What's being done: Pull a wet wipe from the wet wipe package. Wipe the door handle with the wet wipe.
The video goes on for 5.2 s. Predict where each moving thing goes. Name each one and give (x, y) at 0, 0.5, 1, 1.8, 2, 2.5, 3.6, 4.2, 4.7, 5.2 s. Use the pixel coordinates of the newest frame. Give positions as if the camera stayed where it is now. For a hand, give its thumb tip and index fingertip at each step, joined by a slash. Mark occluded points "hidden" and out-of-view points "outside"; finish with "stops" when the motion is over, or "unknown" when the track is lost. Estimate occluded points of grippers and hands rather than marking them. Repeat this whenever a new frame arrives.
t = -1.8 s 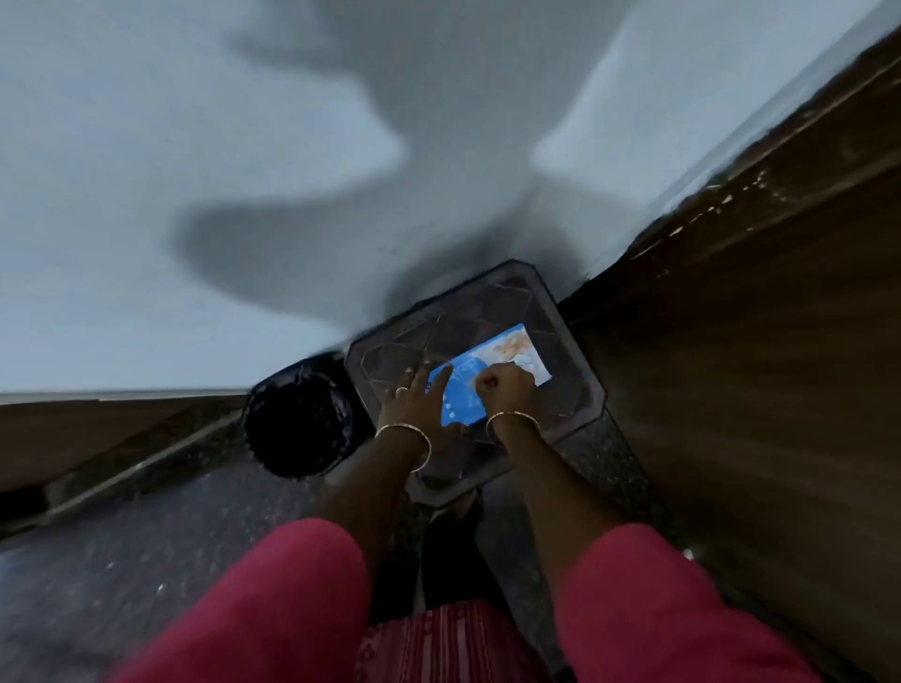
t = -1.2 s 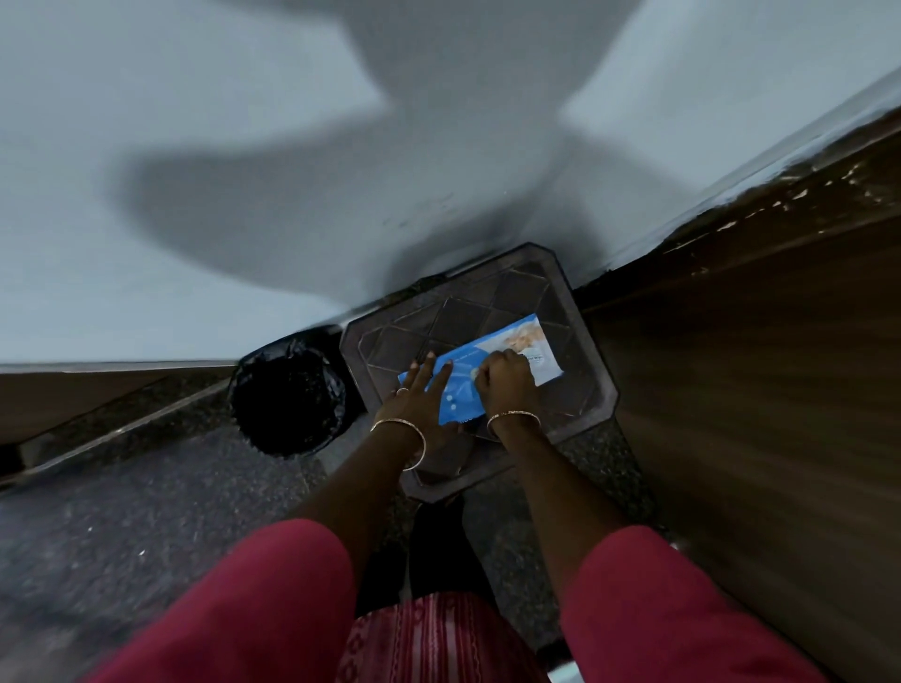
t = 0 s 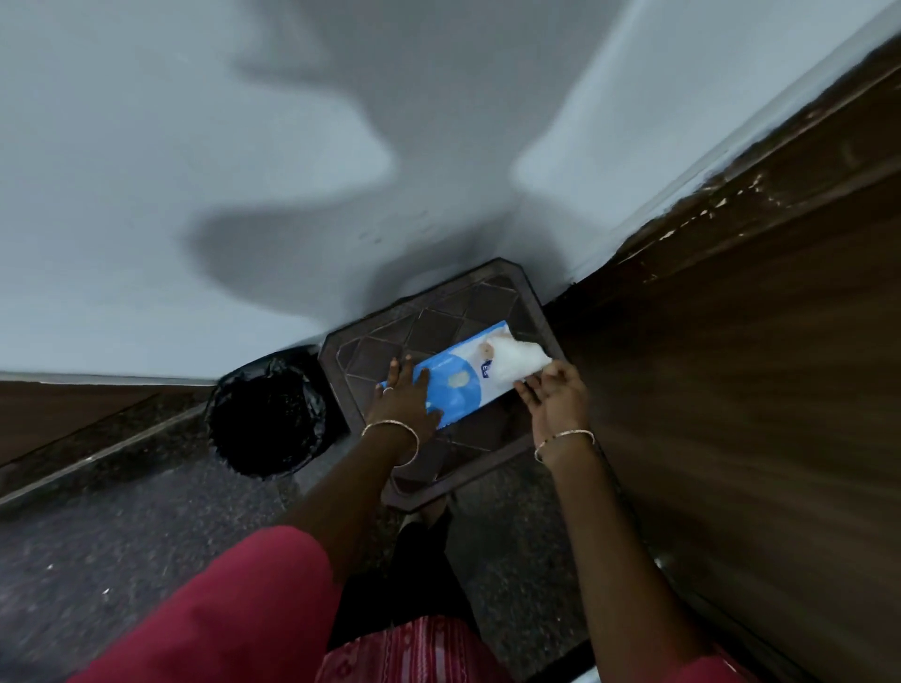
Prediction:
white wet wipe: (517, 359) (556, 414) (710, 626) outside outside outside outside outside outside outside
left hand: (440, 409)/(423, 364) (545, 398)/(541, 389) (753, 541)/(742, 529) outside outside outside outside outside outside outside
right hand: (534, 378)/(544, 372) (596, 395)/(568, 376) (710, 621)/(667, 582) outside outside outside outside outside unknown

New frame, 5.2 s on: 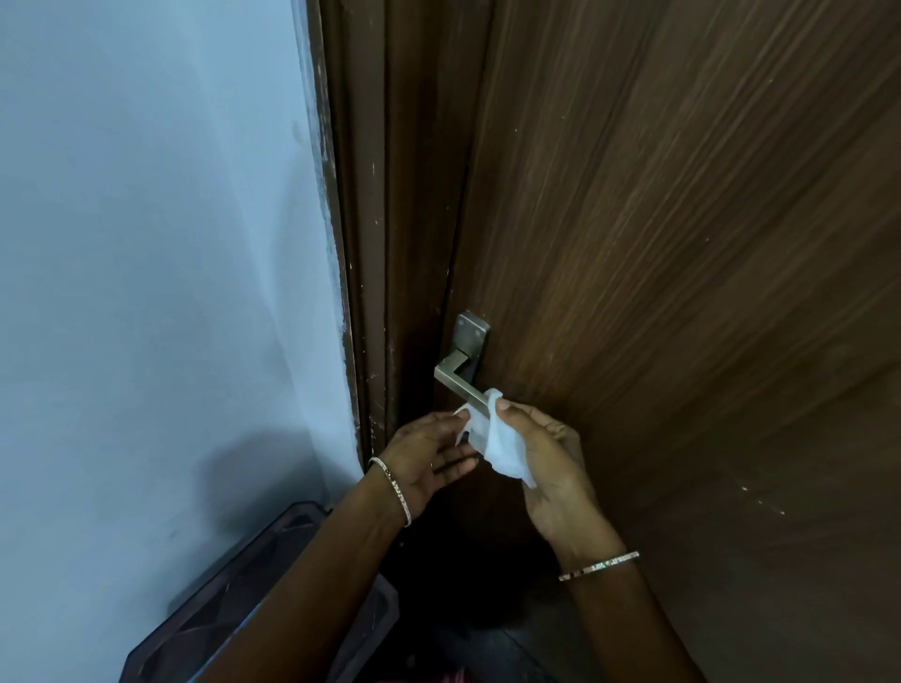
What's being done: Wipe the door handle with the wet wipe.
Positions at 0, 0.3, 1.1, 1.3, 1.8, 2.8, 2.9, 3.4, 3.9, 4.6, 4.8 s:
white wet wipe: (500, 439) (459, 426) (456, 387) (446, 390) (457, 384) (451, 342) (454, 328) (451, 401) (443, 364) (446, 381) (452, 387)
left hand: (472, 415)/(473, 418) (422, 384)/(435, 382) (442, 353)/(440, 353) (438, 360)/(435, 352) (447, 353)/(442, 359) (433, 337)/(452, 353) (438, 325)/(454, 336) (416, 364)/(445, 370) (429, 364)/(436, 350) (430, 358)/(442, 355) (422, 344)/(441, 350)
right hand: (495, 412)/(487, 406) (540, 437)/(533, 428) (504, 424)/(501, 406) stops

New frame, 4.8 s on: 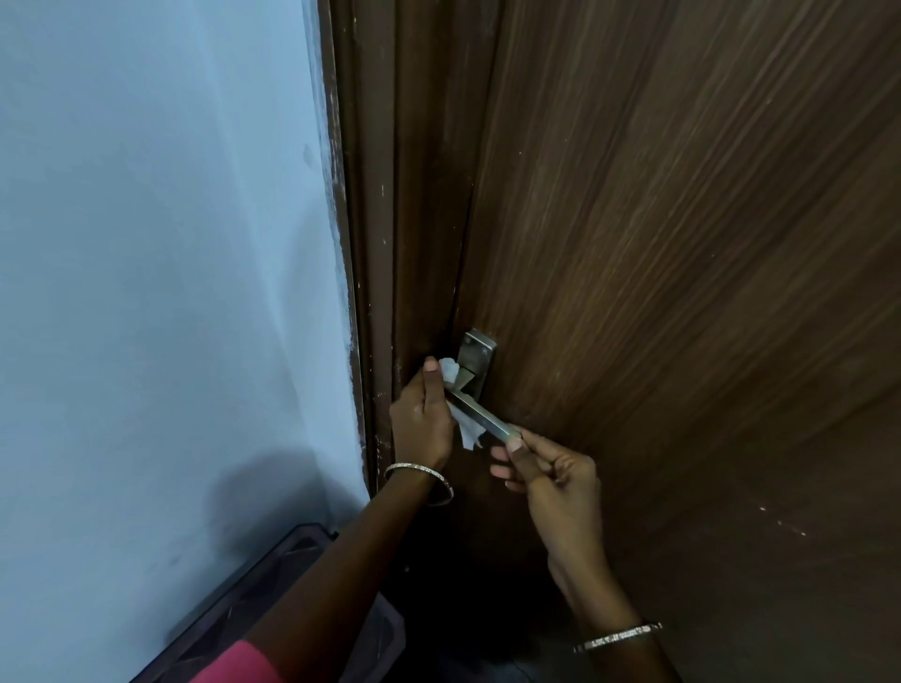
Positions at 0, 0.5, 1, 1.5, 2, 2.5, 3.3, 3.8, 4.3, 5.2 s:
white wet wipe: (459, 406) (463, 370) (452, 339) (462, 331) (458, 413) (460, 403) (472, 436) (494, 449) (484, 419) (484, 422)
left hand: (429, 362)/(448, 368) (443, 357)/(462, 368) (464, 374)/(462, 334) (458, 356)/(461, 333) (427, 385)/(445, 387) (441, 385)/(453, 379) (442, 398)/(457, 404) (452, 407)/(478, 439) (415, 398)/(433, 377) (407, 413)/(439, 387)
right hand: (513, 441)/(504, 426) (514, 444)/(505, 431) (515, 444)/(506, 428) (514, 444)/(502, 429) (516, 444)/(507, 424) (514, 447)/(510, 425) (531, 447)/(508, 436) (515, 441)/(490, 431) (507, 473)/(495, 412) (500, 451)/(484, 410)

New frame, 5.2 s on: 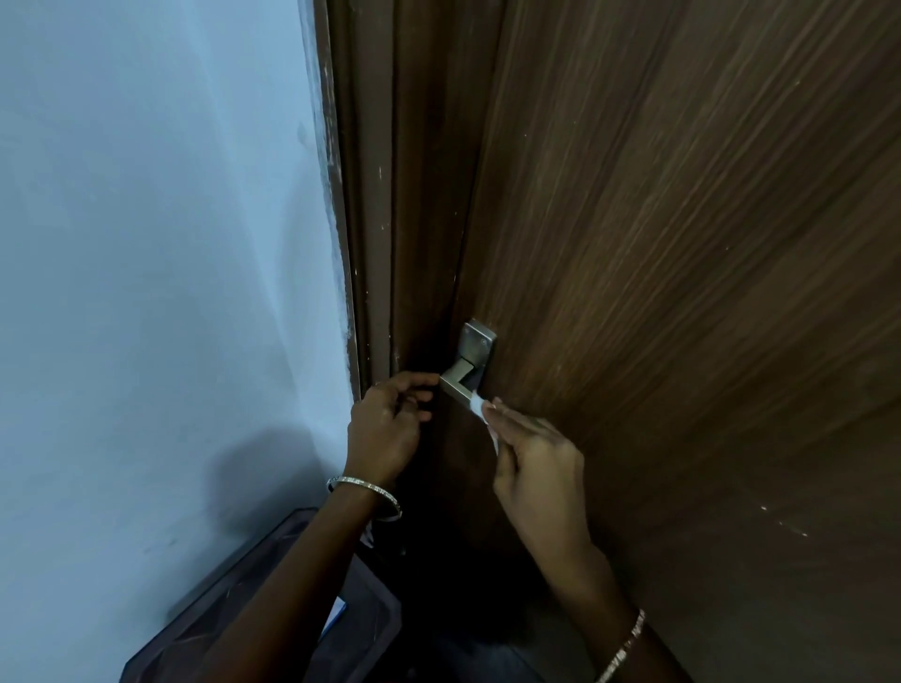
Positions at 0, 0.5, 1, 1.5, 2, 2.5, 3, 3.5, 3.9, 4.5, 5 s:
white wet wipe: (483, 414) (515, 469) (455, 436) (453, 371) (467, 397) (465, 409) (446, 395) (473, 393) (449, 375) (481, 397) (499, 437)
left hand: (405, 403)/(437, 377) (410, 395)/(437, 368) (457, 432)/(452, 428) (452, 392)/(446, 371) (456, 397)/(453, 385) (447, 405)/(453, 393) (450, 399)/(457, 390) (463, 396)/(460, 389) (440, 395)/(442, 375) (471, 409)/(475, 392) (482, 436)/(493, 428)
right hand: (498, 444)/(483, 402) (530, 447)/(522, 429) (479, 437)/(468, 430) (518, 441)/(512, 421) (517, 444)/(512, 423) (514, 447)/(511, 425) (516, 446)/(510, 427) (516, 448)/(509, 428) (517, 450)/(509, 429) (519, 452)/(512, 426) (518, 429)/(500, 417)

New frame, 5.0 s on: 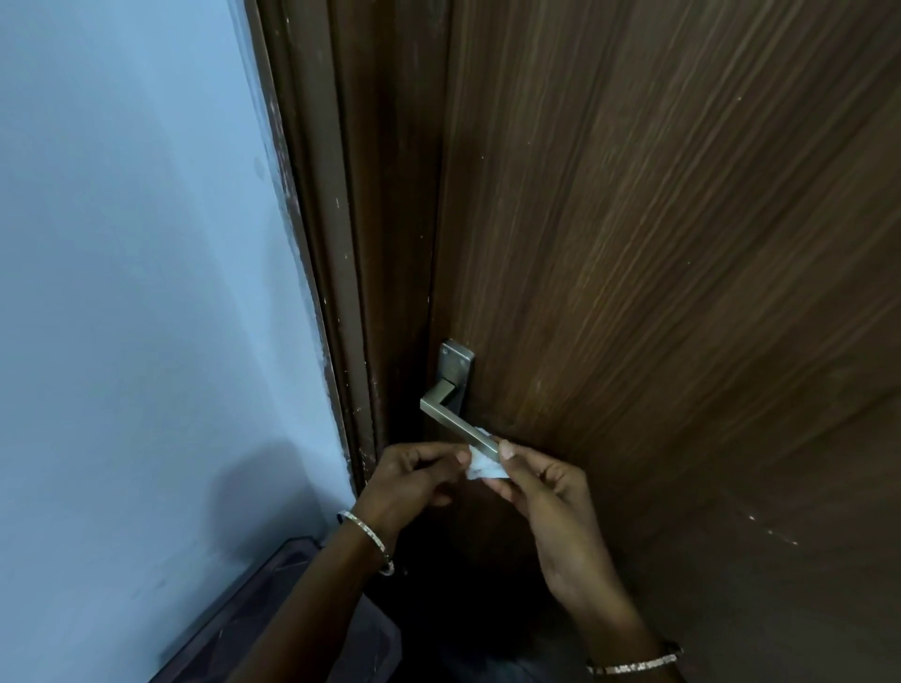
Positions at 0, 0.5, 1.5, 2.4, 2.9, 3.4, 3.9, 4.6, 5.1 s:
white wet wipe: (483, 459) (428, 338) (450, 380) (463, 376) (464, 363) (464, 391) (447, 413) (453, 339) (455, 347)
left hand: (466, 458)/(477, 449) (408, 432)/(434, 385) (408, 435)/(439, 387) (404, 433)/(435, 388) (407, 432)/(436, 389) (404, 456)/(408, 412) (446, 428)/(445, 416) (456, 340)/(454, 325) (448, 352)/(450, 334)
right hand: (501, 450)/(483, 438) (446, 374)/(435, 330) (475, 416)/(466, 382) (484, 406)/(473, 372) (477, 390)/(468, 374) (475, 407)/(475, 392) (468, 413)/(450, 412) (483, 443)/(479, 432) (455, 447)/(472, 442)

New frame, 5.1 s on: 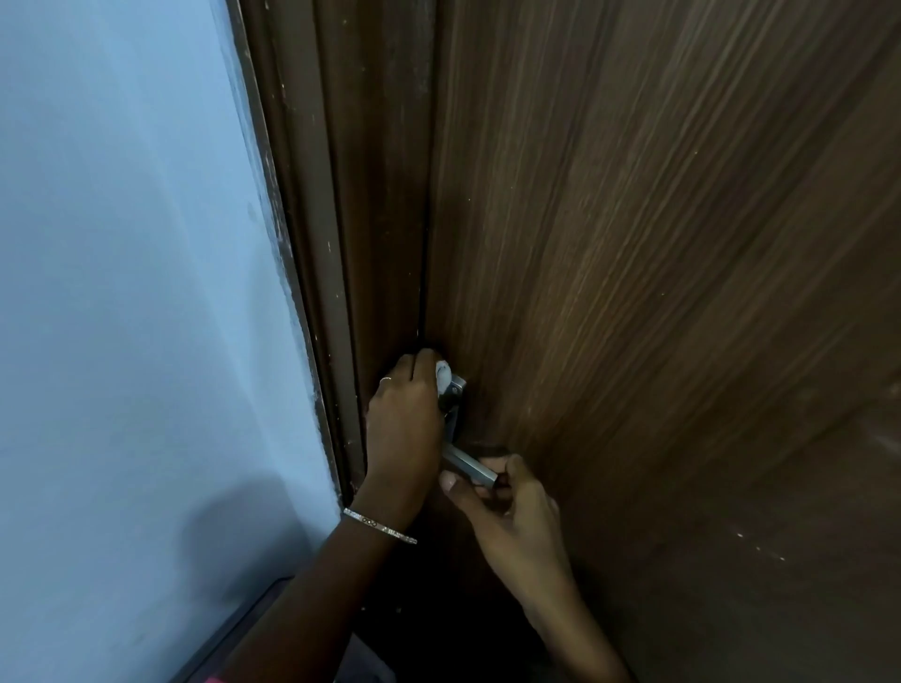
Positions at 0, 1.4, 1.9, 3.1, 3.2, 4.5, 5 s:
white wet wipe: (443, 376) (448, 382) (433, 404) (429, 452) (460, 462) (460, 469) (405, 436)
left hand: (437, 381)/(439, 363) (448, 399)/(441, 373) (413, 401)/(417, 388) (448, 468)/(451, 459) (471, 480)/(479, 470) (408, 493)/(421, 489) (396, 488)/(411, 478)
right hand: (447, 477)/(464, 471) (480, 480)/(471, 475) (482, 482)/(471, 474) (524, 470)/(488, 470) (500, 477)/(476, 466) (472, 491)/(462, 458) (418, 441)/(415, 429)

